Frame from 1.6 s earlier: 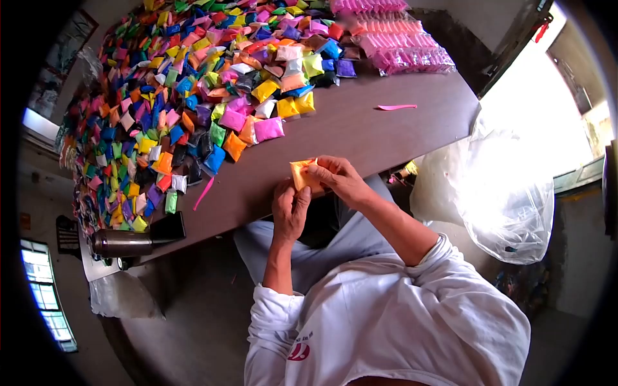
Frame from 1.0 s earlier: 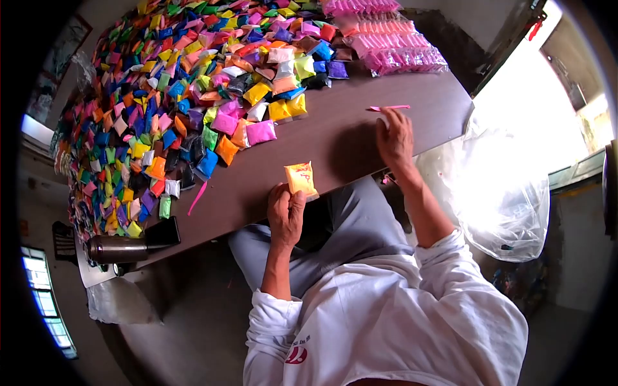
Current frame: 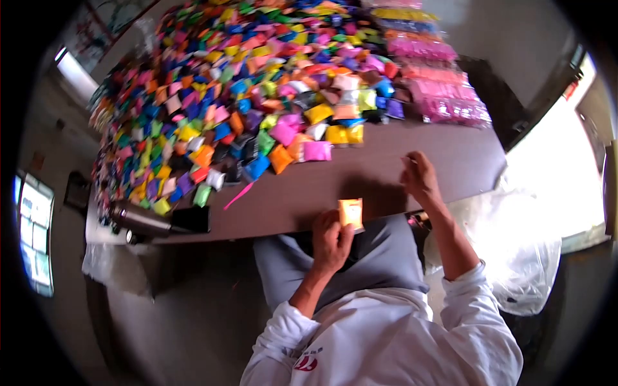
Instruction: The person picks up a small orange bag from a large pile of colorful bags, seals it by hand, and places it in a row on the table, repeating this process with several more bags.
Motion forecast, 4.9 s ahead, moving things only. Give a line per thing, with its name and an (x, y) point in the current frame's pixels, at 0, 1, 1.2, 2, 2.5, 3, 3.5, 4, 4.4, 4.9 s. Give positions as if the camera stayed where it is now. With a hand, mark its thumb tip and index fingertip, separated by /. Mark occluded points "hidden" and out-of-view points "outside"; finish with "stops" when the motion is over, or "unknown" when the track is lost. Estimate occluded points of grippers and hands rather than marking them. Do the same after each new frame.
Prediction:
pink plastic sculpting knife: (408, 160) (364, 213) (366, 215) (362, 215) (363, 216) (371, 216) (363, 209) (365, 206) (361, 209) (356, 208)
left hand: (353, 225)/(346, 223) (351, 222)/(347, 217) (351, 222)/(347, 217) (353, 223)/(350, 217) (356, 229)/(353, 228) (347, 229)/(359, 237) (352, 223)/(363, 234) (350, 225)/(360, 237) stops
right hand: (407, 160)/(405, 160) (375, 217)/(373, 214) (373, 217)/(373, 213) (368, 220)/(369, 215) (370, 221)/(372, 216) (381, 220)/(379, 215) (370, 210)/(370, 208) (374, 206)/(375, 206) (368, 208)/(369, 208) (364, 203)/(366, 203)

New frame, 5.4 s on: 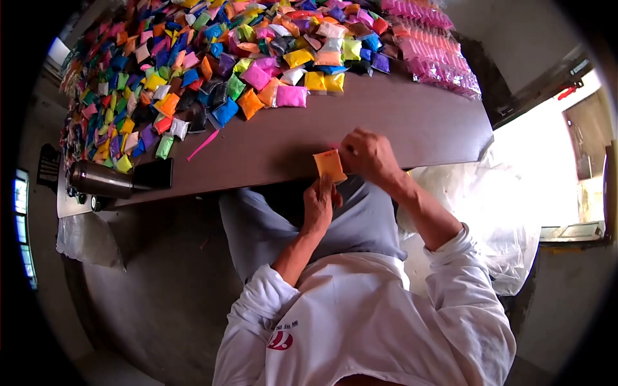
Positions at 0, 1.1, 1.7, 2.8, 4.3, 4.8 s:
pink plastic sculpting knife: (341, 149) (333, 157) (330, 158) hidden hidden hidden
right hand: (347, 147)/(350, 148) (342, 159)/(345, 159) (342, 156)/(344, 156) (343, 157)/(346, 157) (340, 163)/(344, 165) (343, 158)/(347, 161)

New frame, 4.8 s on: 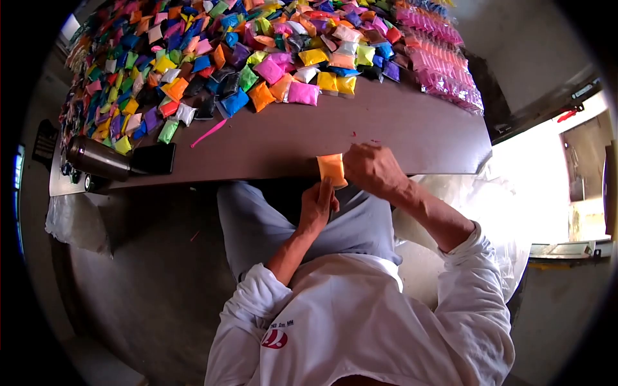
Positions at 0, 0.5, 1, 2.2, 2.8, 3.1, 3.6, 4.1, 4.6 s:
pink plastic sculpting knife: hidden hidden hidden (340, 174) (340, 180) (344, 179) (352, 181) (348, 187) (340, 167)
left hand: (329, 177)/(332, 197) (329, 178)/(333, 197) (327, 177)/(332, 197) (319, 183)/(327, 198) (318, 190)/(329, 210) (330, 185)/(332, 206) (337, 184)/(337, 201) (323, 175)/(329, 188) (323, 175)/(326, 191)
right hand: (352, 158)/(356, 162) (351, 156)/(357, 159) (355, 157)/(358, 158) (333, 175)/(336, 181) (337, 180)/(332, 191) (338, 177)/(326, 183) (344, 182)/(345, 203) (354, 175)/(339, 191) (351, 168)/(352, 165)

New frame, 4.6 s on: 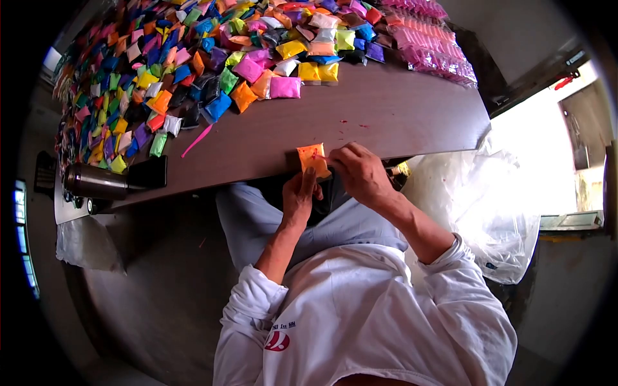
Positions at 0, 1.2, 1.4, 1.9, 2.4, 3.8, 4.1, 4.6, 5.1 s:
right hand: (339, 157)/(339, 155) (333, 162)/(330, 158) (341, 151)/(339, 149) (330, 162)/(333, 162) (328, 162)/(332, 160) (331, 161)/(336, 161) (337, 151)/(340, 152) (328, 151)/(334, 150) (328, 149)/(335, 149)

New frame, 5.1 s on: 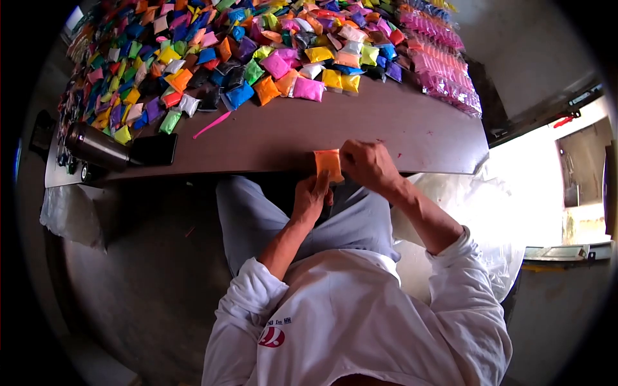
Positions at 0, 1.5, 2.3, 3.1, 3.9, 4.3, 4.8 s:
small orange bag: (328, 165) (325, 169) (324, 170) (324, 172) (325, 169) (326, 186) (332, 193)
pink plastic sculpting knife: hidden (329, 160) hidden (340, 145) (337, 168) (338, 182) (353, 184)
left hand: (328, 169)/(330, 190) (325, 174)/(331, 192) (325, 174)/(330, 190) (324, 180)/(329, 195) (327, 180)/(329, 193) (342, 195)/(337, 202) (345, 201)/(336, 207)
right hand: (346, 153)/(352, 154) (336, 158)/(338, 157) (333, 158)/(332, 153) (347, 146)/(348, 145) (343, 171)/(333, 176) (347, 185)/(337, 188) (368, 191)/(371, 186)

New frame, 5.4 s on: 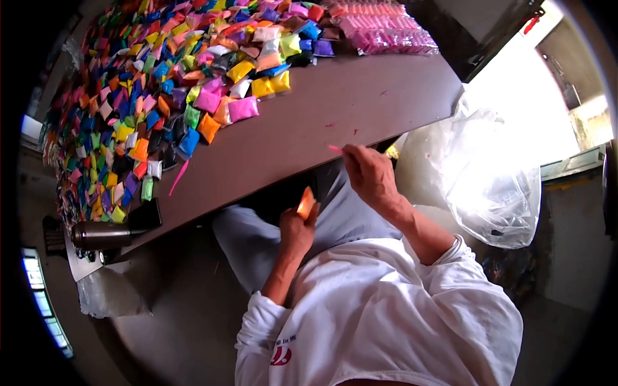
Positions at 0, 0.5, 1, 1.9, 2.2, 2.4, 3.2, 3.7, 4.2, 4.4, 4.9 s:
small orange bag: (306, 203) (278, 219) (278, 217) (278, 217) (284, 218) (294, 221) (287, 216) (292, 217) (292, 214) (290, 214) (250, 171)
pink plastic sculpting knife: (337, 150) (275, 206) (286, 155) (316, 93) stops
left hand: (317, 206)/(310, 215) (294, 219)/(296, 219) (291, 214)/(299, 223) (294, 215)/(298, 224) (300, 217)/(302, 225) (312, 223)/(313, 230) (308, 226)/(309, 224) (310, 224)/(314, 222) (309, 224)/(312, 223) (302, 224)/(307, 226) (256, 231)/(262, 242)
right hand: (348, 155)/(349, 150) (285, 213)/(283, 205) (293, 160)/(301, 161) (329, 86)/(332, 81) (322, 196)/(329, 194) (311, 220)/(311, 215) (285, 220)/(283, 216) (288, 214)/(289, 219) (291, 218)/(290, 221) (289, 211)/(289, 213) (251, 165)/(248, 162)

